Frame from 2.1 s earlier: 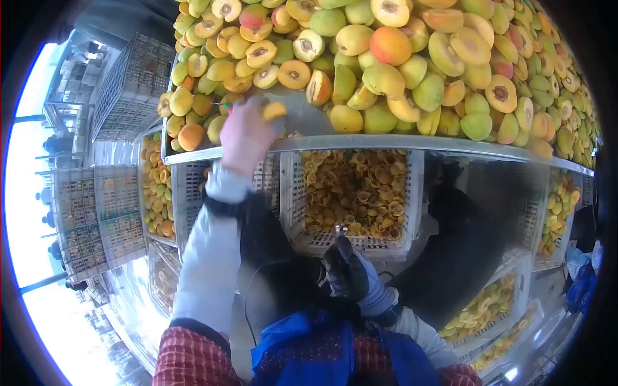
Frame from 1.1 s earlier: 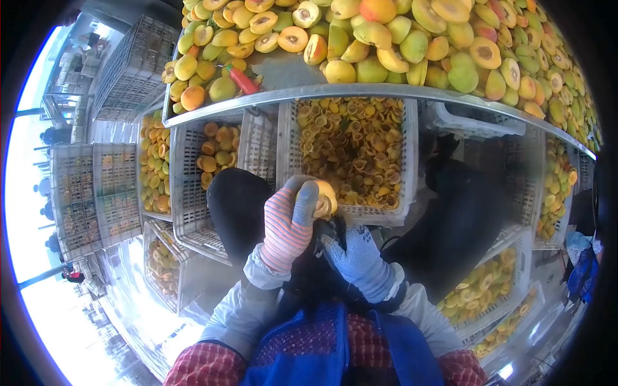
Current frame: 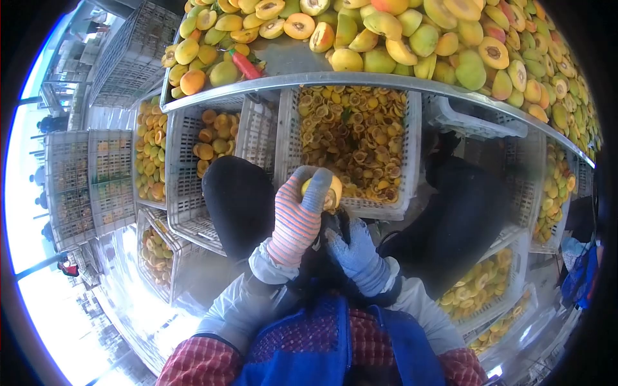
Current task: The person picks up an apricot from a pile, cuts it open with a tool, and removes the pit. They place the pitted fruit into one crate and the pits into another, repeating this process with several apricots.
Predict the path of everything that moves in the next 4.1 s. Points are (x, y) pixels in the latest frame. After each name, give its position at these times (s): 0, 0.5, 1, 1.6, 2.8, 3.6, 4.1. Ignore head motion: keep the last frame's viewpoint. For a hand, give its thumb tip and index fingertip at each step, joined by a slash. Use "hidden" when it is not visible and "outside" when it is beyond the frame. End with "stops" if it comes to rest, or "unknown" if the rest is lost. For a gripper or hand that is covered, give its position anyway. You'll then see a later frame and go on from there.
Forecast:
metal pitting tool: (329, 205) (326, 207) (327, 205) (328, 214) (339, 182) (341, 166) (330, 194)
orange apricot half: (299, 26) (299, 26) (299, 26) (299, 26) (299, 26) (325, 144) (329, 183)
left hand: (326, 175)/(329, 177) (318, 179)/(322, 179) (319, 176)/(326, 178) (328, 181)/(338, 184) (256, 38)/(243, 36) (334, 126)/(330, 124) (324, 158)/(335, 162)
right hand: (320, 232)/(332, 204) (316, 236)/(327, 207) (320, 231)/(334, 202) (336, 222)/(325, 248) (340, 186)/(329, 206) (347, 191)/(337, 179) (321, 224)/(331, 202)

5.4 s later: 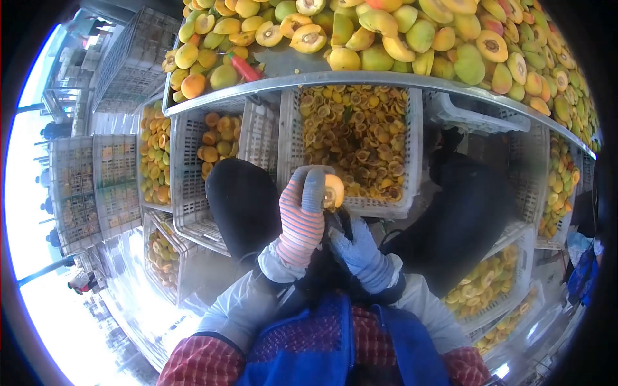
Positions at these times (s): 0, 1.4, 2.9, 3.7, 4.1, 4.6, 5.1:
metal pitting tool: (328, 203) (330, 205) (336, 203) (338, 205) (329, 217) (336, 212) (328, 182)
orange apricot half: (328, 192) (331, 195) (335, 187) (340, 196) (335, 200) (190, 180) hidden
apricot pit with pulp: hidden hidden hidden (336, 199) (330, 207) (331, 195) (323, 173)
left hand: (318, 174)/(330, 176) (321, 177)/(331, 179) (326, 177)/(331, 168) (337, 173)/(348, 181) (326, 175)/(342, 186) (191, 176)/(177, 168) (324, 163)/(308, 150)
right hand: (324, 234)/(328, 219) (326, 231)/(325, 222) (328, 225)/(328, 212) (344, 209)/(330, 239) (341, 218)/(335, 250) (346, 205)/(334, 235) (344, 181)/(327, 201)

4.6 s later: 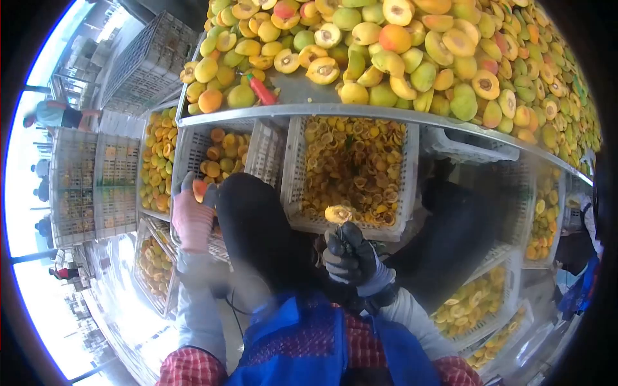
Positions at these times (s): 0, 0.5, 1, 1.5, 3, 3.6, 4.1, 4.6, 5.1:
metal pitting tool: (341, 230) (333, 204) (360, 186) (341, 201) (333, 222) (332, 228) (340, 229) (367, 197) (373, 181)
yellow-orange apricot half: (323, 70) (323, 70) (330, 77) (338, 183) (331, 205) (330, 211) (296, 209) hidden hidden
yellow apricot half: (287, 61) (287, 61) (287, 61) (287, 61) (287, 61) (287, 61) (287, 61) (287, 61) (323, 141)
apricot pit with pulp: (338, 214) (329, 195) hidden hidden hidden hidden hidden hidden hidden
apricot pit with pulp: hidden hidden hidden (344, 188) hidden (331, 219) (350, 291) hidden hidden
left hand: (204, 187)/(191, 178) (331, 187)/(317, 174) (335, 82)/(320, 65) (331, 172)/(336, 170) (338, 197)/(341, 202) (330, 195)/(345, 203) (281, 192)/(295, 193) (271, 87)/(258, 84) (327, 155)/(335, 116)
right hand: (350, 224)/(339, 249) (347, 203)/(330, 221) (359, 192)/(344, 205) (335, 225)/(343, 208) (337, 231)/(323, 250) (341, 225)/(338, 252) (350, 222)/(344, 247) (368, 200)/(356, 209) (367, 197)/(353, 193)

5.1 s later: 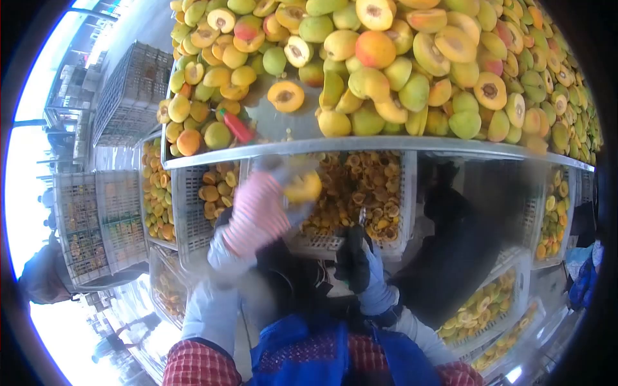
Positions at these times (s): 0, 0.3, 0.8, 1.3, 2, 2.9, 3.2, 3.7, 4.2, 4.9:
metal pitting tool: (362, 220) (345, 229) (338, 265) (372, 247) (317, 274) (323, 272) (326, 272) (324, 279) (324, 272) (327, 291)
yellow apricot half: (303, 187) (314, 247) (312, 262) (326, 276) (317, 267) (322, 268) (323, 269) (321, 272) (319, 269) (322, 276)
apricot pit with pulp: hidden hidden hidden hidden (315, 277) (320, 277) hidden hidden hidden (324, 288)
left hand: (306, 207)/(309, 164) (320, 256)/(321, 225) (315, 259)/(320, 252) (326, 268)/(328, 257) (296, 264)/(316, 253) (306, 260)/(322, 256) (319, 259)/(326, 258) (313, 262)/(317, 261) (318, 263)/(333, 259) (324, 273)/(336, 265)
right hand: (355, 241)/(343, 233) (334, 261)/(333, 237) (320, 283)/(334, 266) (346, 277)/(357, 254) (316, 298)/(329, 275) (318, 299)/(323, 279) (324, 296)/(321, 280) (326, 299)/(316, 285) (327, 290)/(323, 273) (336, 298)/(322, 319)

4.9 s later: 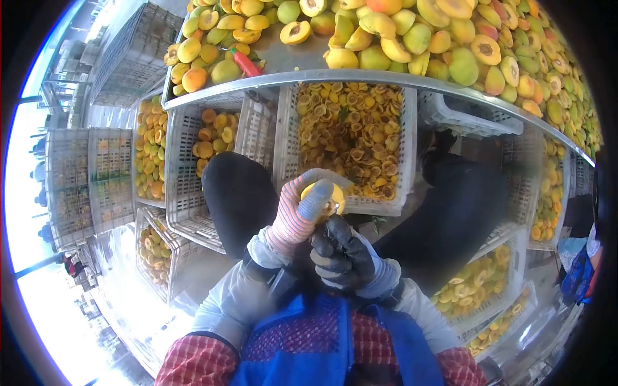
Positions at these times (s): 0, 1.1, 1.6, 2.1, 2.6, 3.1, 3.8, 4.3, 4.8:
metal pitting tool: (333, 210) (348, 199) (337, 176) (355, 142) (333, 172) (320, 193) (322, 209) (336, 183) (355, 160)
orange apricot half: (295, 33) (295, 33) (295, 33) (328, 126) (318, 162) (320, 179) (326, 191) (194, 150) hidden
yellow apricot half: (342, 60) (342, 60) (342, 60) (342, 60) (342, 60) (342, 60) (342, 60) (342, 60) (323, 53)
apricot pit with pulp: (329, 207) (348, 189) (336, 170) hidden hidden hidden hidden hidden hidden
apricot pit with pulp: hidden hidden hidden hidden hidden (320, 186) (320, 199) (336, 174) hidden
left hand: (332, 184)/(342, 185) (301, 179)/(326, 185) (271, 45)/(256, 48) (340, 131)/(334, 115) (306, 150)/(322, 149) (310, 158)/(322, 164) (321, 168)/(338, 185) (200, 147)/(188, 137) (334, 59)/(315, 44)
right hand: (343, 219)/(326, 247) (363, 199)/(355, 234) (343, 184)/(324, 203) (362, 157)/(344, 164) (325, 201)/(329, 183) (313, 219)/(325, 195) (335, 208)/(321, 238) (345, 185)/(330, 206) (358, 169)/(341, 185)

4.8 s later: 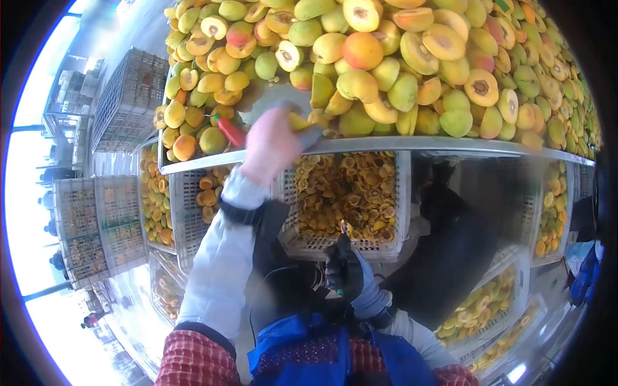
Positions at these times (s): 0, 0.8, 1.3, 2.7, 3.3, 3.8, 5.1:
metal pitting tool: (344, 230) (310, 255) (315, 264) (335, 240) (351, 230) (327, 245) (313, 295)
yellow apricot half: (303, 122) (303, 253) (314, 263) hidden hidden hidden hidden
yellow apricot half: (228, 96) (228, 96) (228, 96) (228, 96) (234, 73) (318, 238) (319, 268)
left hand: (314, 130)/(294, 112) (288, 243)/(302, 235) (299, 251)/(318, 248) (230, 113)/(217, 105) (255, 91)/(242, 77) (308, 234)/(315, 223) (309, 259)/(327, 261)
right hand: (346, 239)/(331, 254) (311, 275)/(318, 263) (312, 287)/(312, 280) (337, 244)/(320, 264) (350, 237)/(338, 251) (323, 275)/(322, 255) (324, 287)/(316, 317)

